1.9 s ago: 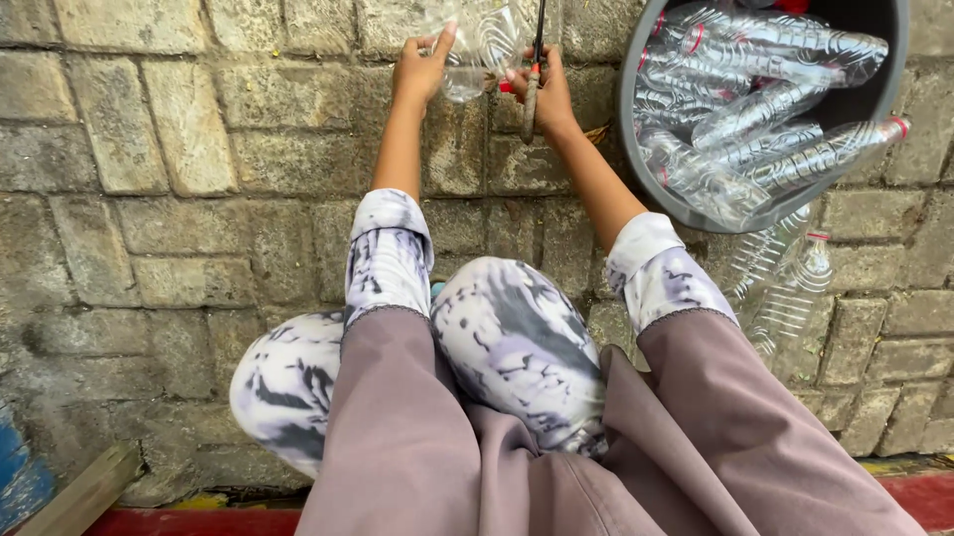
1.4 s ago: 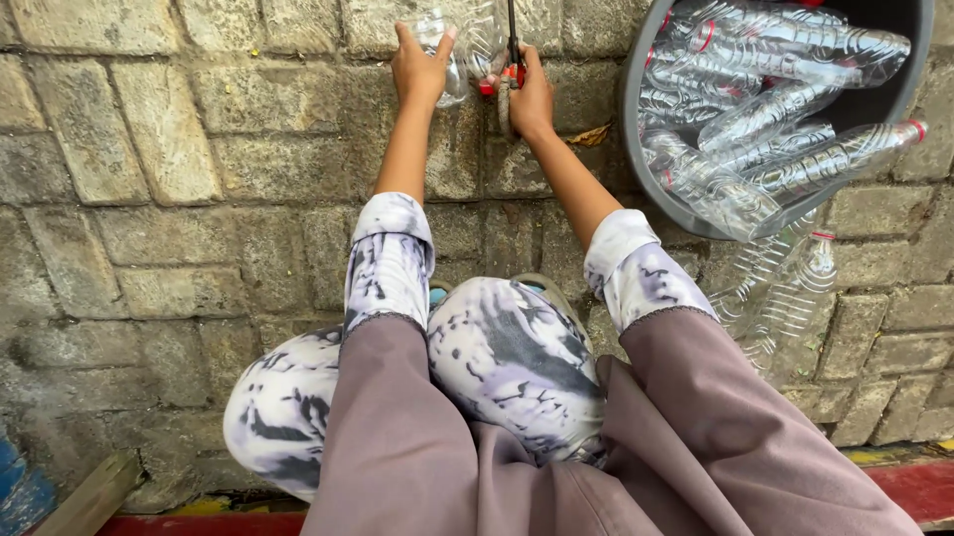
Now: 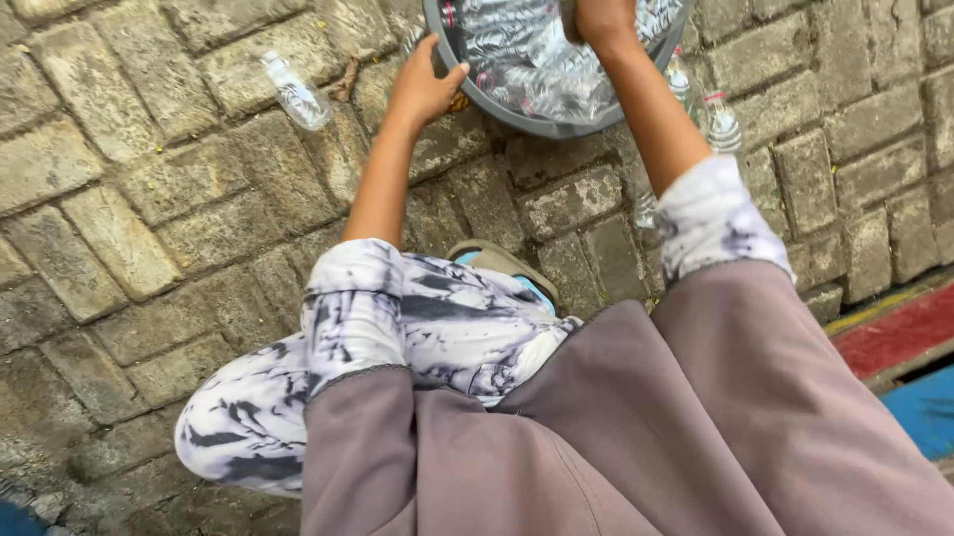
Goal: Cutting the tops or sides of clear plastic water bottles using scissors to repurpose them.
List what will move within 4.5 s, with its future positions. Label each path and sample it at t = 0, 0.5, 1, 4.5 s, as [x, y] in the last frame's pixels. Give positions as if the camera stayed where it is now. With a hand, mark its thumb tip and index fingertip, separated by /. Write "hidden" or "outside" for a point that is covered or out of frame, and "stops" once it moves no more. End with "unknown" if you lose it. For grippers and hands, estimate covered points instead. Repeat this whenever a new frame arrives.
red-handled scissors: hidden hidden outside [470, 181]
clear plastic bottle with red cap: hidden hidden outside [511, 26]
left hand: [467, 69]/[435, 35] [434, 81]/[413, 62] [462, 21]/[473, 35] [511, 59]/outside

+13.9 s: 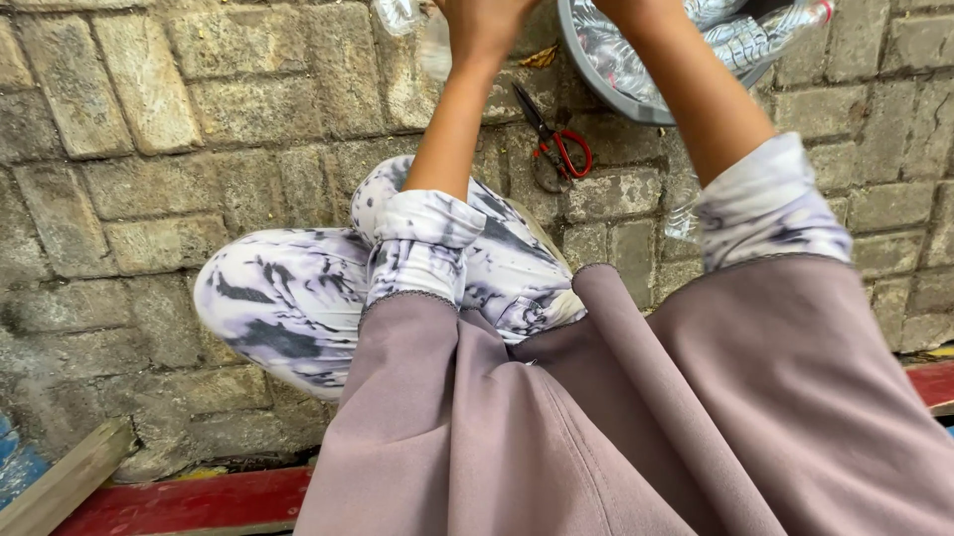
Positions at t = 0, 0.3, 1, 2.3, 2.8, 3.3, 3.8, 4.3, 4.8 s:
red-handled scissors: [550, 141] [550, 141] [542, 146] [591, 6] [630, 24] [650, 71] [599, 113] [551, 121] [551, 130]
clear plastic bottle with red cap: hidden [519, 33] outside outside outside [550, 13] [522, 27] [482, 68] [498, 94]

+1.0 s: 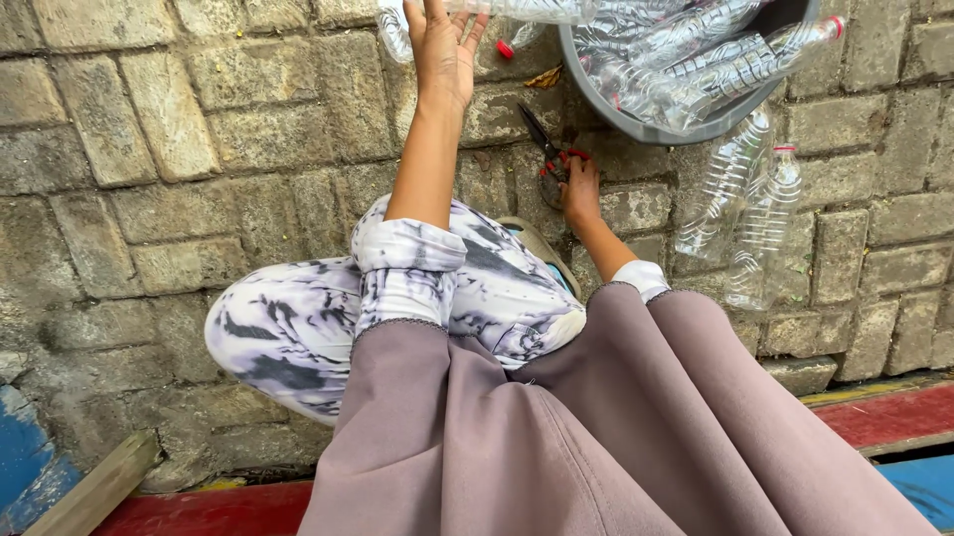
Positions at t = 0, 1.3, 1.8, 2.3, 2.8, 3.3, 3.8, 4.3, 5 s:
red-handled scissors: [552, 155] [592, 27] [633, 41] [656, 88] [607, 128] [558, 130] [558, 138] [562, 128] [559, 117]
clear plastic bottle with red cap: [514, 9] [473, 6] [520, 11] [555, 26] [528, 40] [491, 80] [506, 105] [511, 105] [516, 98]
left hand: outside outside [457, 5]/[442, 8] [498, 25]/[482, 36] [480, 31]/[472, 34] [444, 74]/[445, 90] [462, 96]/[448, 115] [487, 108]/[472, 130] [510, 114]/[509, 77]
right hand: [561, 187]/[567, 163] [565, 26]/outside [607, 25]/[627, 9] [635, 57]/[629, 50] [588, 111]/[583, 105] [542, 128]/[544, 131] [542, 134]/[551, 158] [548, 117]/[558, 151] [545, 105]/[555, 141]

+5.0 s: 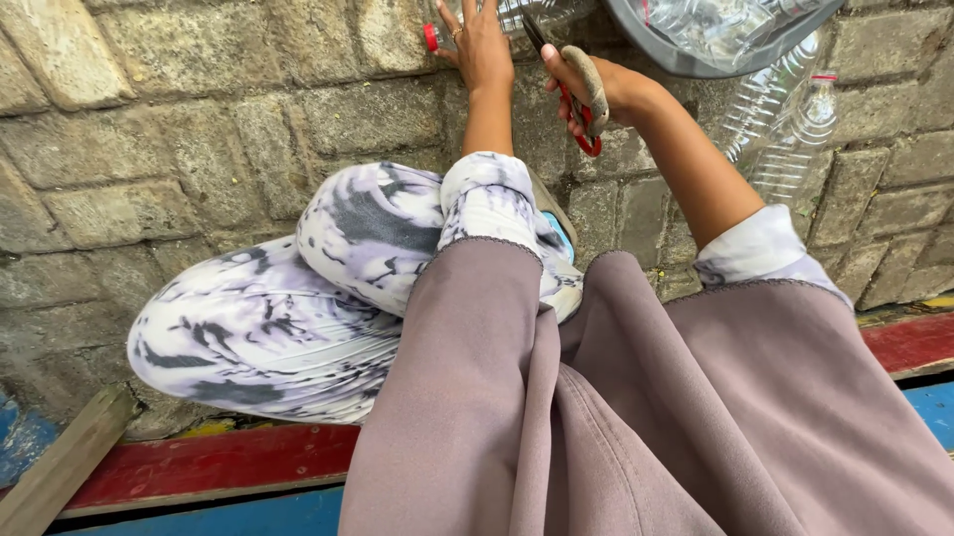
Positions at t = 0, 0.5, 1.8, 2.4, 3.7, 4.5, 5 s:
red-handled scissors: [563, 74] [569, 59] [570, 51] [571, 59] outside [696, 56] [629, 131]
clear plastic bottle with red cap: [504, 18] [502, 27] [501, 24] [510, 22] outside outside outside
left hand: [496, 39]/outside [492, 39]/outside [507, 40]/outside [496, 32]/outside outside outside outside
right hand: [544, 48]/[553, 91] [537, 22]/[553, 73] [529, 10]/[542, 48] [527, 25]/[552, 70] outside [697, 58]/[661, 40] [628, 135]/[592, 138]

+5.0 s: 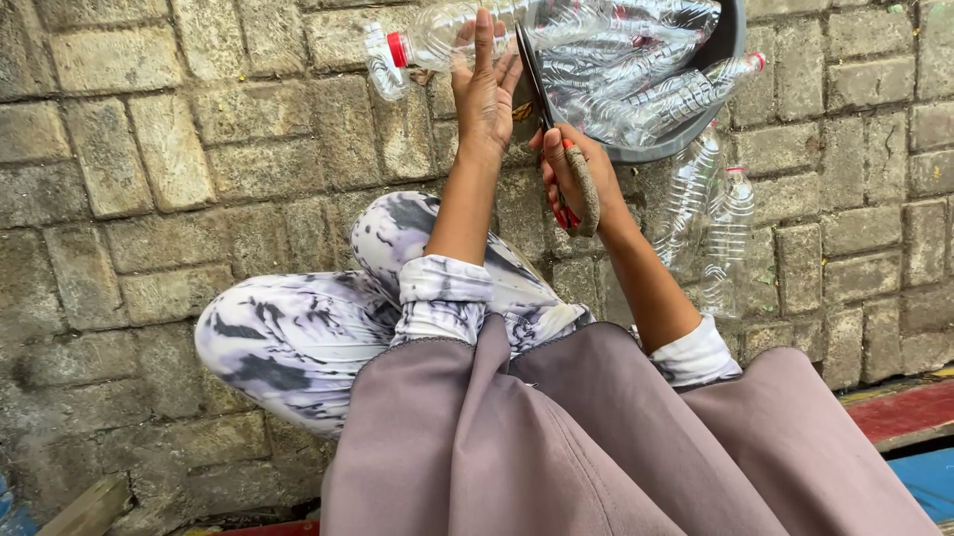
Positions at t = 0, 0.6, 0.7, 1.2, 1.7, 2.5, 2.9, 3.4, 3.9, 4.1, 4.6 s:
red-handled scissors: [555, 137] [585, 133] [587, 134] [584, 132] [576, 125] [549, 128] [542, 127] [536, 128] [528, 127] [528, 124] [537, 120]
clear plastic bottle with red cap: [499, 30] [511, 29] [513, 30] [509, 28] [500, 22] [488, 16] stops
left hand: [481, 36]/[475, 23] [491, 36]/[489, 22] [493, 37]/[493, 25] [497, 38]/[484, 20] [499, 31]/[471, 3] [482, 22]/[462, 4] [481, 22]/[470, 3] [476, 24]/[464, 4] [471, 25]/[455, 2] [470, 25]/[458, 3] [474, 24]/outside
right hand: [550, 131]/[535, 152] [613, 109]/[561, 147] [614, 111]/[560, 147] [609, 111]/[561, 147] [590, 102]/[552, 134] [531, 117]/[523, 131] [523, 122]/[520, 125] [512, 121]/[513, 130] [510, 111]/[517, 136] [510, 114]/[519, 141] [521, 102]/[523, 137]

